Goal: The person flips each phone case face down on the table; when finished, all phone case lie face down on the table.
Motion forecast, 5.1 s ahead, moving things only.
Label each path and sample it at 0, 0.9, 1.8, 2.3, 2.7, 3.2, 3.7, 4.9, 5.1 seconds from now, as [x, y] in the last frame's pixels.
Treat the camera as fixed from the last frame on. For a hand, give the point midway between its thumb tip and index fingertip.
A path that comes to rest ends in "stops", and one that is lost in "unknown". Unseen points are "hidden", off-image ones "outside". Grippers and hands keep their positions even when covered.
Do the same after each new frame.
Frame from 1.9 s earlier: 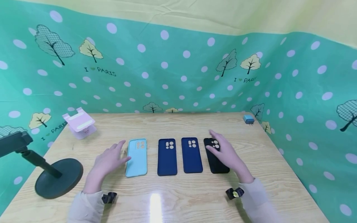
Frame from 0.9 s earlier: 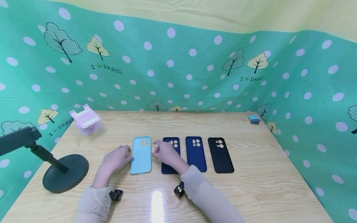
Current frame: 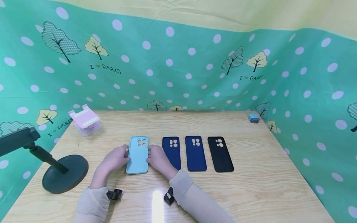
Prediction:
light blue phone case: [138, 155] [135, 154] [136, 153] [137, 153] [138, 152] [142, 152] [145, 153] [142, 155] [143, 155]
left hand: [126, 154] [126, 150] [127, 146] [129, 146] [133, 150] [137, 156] [136, 157] [131, 154] [133, 148]
right hand: [145, 154] [138, 155] [137, 153] [135, 150] [135, 151] [141, 146] [145, 148] [148, 152] [156, 146]

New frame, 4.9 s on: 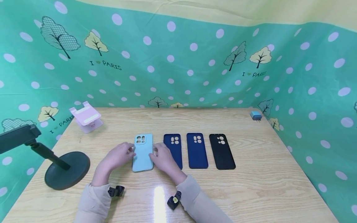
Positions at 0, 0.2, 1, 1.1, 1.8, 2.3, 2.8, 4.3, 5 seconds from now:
navy blue phone case: [173, 151] [173, 151] [172, 152] [170, 153] [166, 152] [163, 150] [161, 150] [167, 149] [170, 151]
left hand: [132, 151] [134, 146] [159, 147] [159, 147] [156, 144] [154, 140] [155, 138] [161, 146] [159, 147]
right hand: [149, 150] [157, 144] [177, 145] [176, 146] [172, 146] [167, 147] [163, 147] [167, 141] [174, 146]

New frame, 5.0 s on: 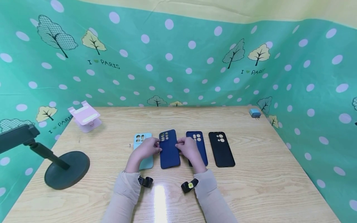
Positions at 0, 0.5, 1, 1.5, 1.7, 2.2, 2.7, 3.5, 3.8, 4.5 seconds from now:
navy blue phone case: [197, 149] [197, 149] [197, 149] [197, 149] [197, 148] [196, 147] [193, 146] stops
left hand: [158, 146] [158, 146] [172, 142] [186, 147] [187, 149] [185, 144] [182, 140] [184, 137] stops
right hand: [174, 145] [174, 146] [197, 137] [202, 145] [202, 144] [201, 142] [196, 144] [192, 144] [191, 144] [192, 140]

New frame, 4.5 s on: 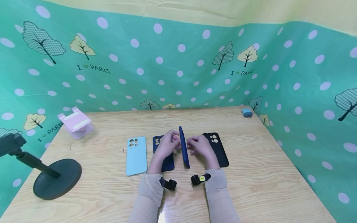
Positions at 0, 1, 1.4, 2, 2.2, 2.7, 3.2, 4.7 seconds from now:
navy blue phone case: [184, 147] [190, 147] [192, 147] [189, 148] stops
left hand: [178, 138] [181, 144] [181, 148] [178, 147] [177, 146] [177, 145] [189, 142] [201, 145]
right hand: [185, 142] [189, 139] [195, 141] [194, 145] [193, 146] [193, 146] [214, 138] [218, 145]

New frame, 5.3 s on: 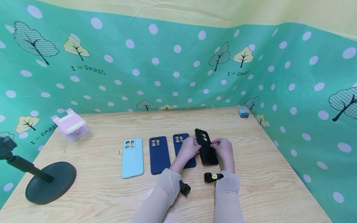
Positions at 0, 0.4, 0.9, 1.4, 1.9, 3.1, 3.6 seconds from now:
left hand: [197, 142] [197, 140] [198, 138] [199, 138] [200, 139] [200, 150] [199, 149]
right hand: [210, 145] [206, 146] [202, 147] [202, 146] [205, 138] [212, 140] [215, 147]

